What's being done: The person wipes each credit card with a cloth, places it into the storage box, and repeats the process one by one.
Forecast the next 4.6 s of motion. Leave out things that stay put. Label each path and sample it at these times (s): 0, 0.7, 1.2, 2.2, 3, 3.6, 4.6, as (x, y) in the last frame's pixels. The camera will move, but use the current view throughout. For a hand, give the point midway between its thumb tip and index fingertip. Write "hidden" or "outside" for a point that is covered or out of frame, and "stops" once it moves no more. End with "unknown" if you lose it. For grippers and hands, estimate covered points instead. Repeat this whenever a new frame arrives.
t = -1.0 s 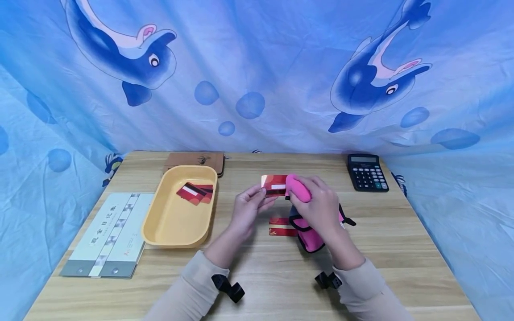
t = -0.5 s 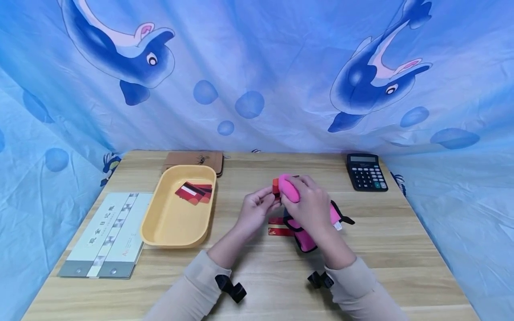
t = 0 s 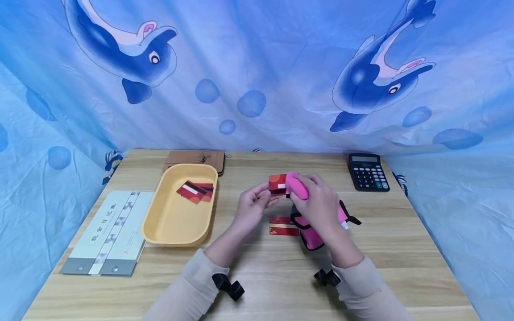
red credit card: (279, 185) (293, 174) (280, 183) (214, 172) (198, 187) stops
pink cloth with black trim: (308, 210) (297, 212) (310, 208) (320, 215) (318, 215) (319, 217) (324, 218)
left hand: (268, 188) (272, 187) (266, 187) (196, 176) (178, 187) (182, 183) (255, 199)
right hand: (289, 184) (275, 186) (293, 183) (306, 185) (304, 186) (306, 187) (313, 187)

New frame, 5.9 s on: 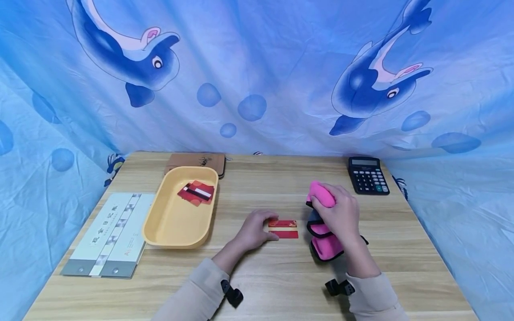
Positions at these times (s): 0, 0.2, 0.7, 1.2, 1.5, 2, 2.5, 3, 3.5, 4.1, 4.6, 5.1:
red credit card: (283, 229) (282, 229) (275, 221) (276, 189) (284, 187) (277, 190) (280, 190) (280, 190) (274, 184) (272, 182) (271, 181) (277, 184)
pink cloth with black trim: (324, 221) (324, 222) (324, 221) (316, 215) (312, 212) (301, 214) (303, 214) (307, 214) (319, 214) (320, 213) (315, 213) (309, 211)
left hand: (275, 229) (274, 229) (263, 219) (259, 188) (270, 187) (274, 188) (276, 192) (270, 190) (257, 183) (256, 185) (255, 184) (263, 187)
right hand: (313, 190) (312, 191) (312, 191) (303, 185) (295, 182) (281, 187) (282, 188) (289, 188) (306, 185) (307, 184) (299, 185) (291, 184)

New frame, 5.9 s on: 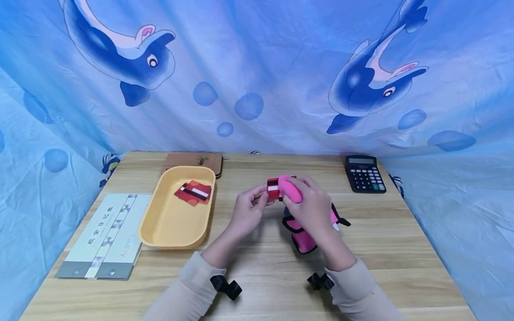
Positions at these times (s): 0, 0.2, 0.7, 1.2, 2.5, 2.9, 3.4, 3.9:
red credit card: (275, 188) (277, 188) (294, 180) (274, 187) (197, 174) (191, 185) (195, 191) (200, 191)
pink cloth with black trim: (302, 214) (308, 214) (295, 219) (306, 214) (316, 215) (314, 215) (316, 216) (334, 215)
left hand: (266, 191) (263, 191) (271, 193) (259, 190) (178, 176) (171, 184) (173, 189) (195, 187)
right hand: (282, 188) (289, 187) (271, 193) (288, 188) (302, 187) (301, 187) (303, 188) (325, 185)

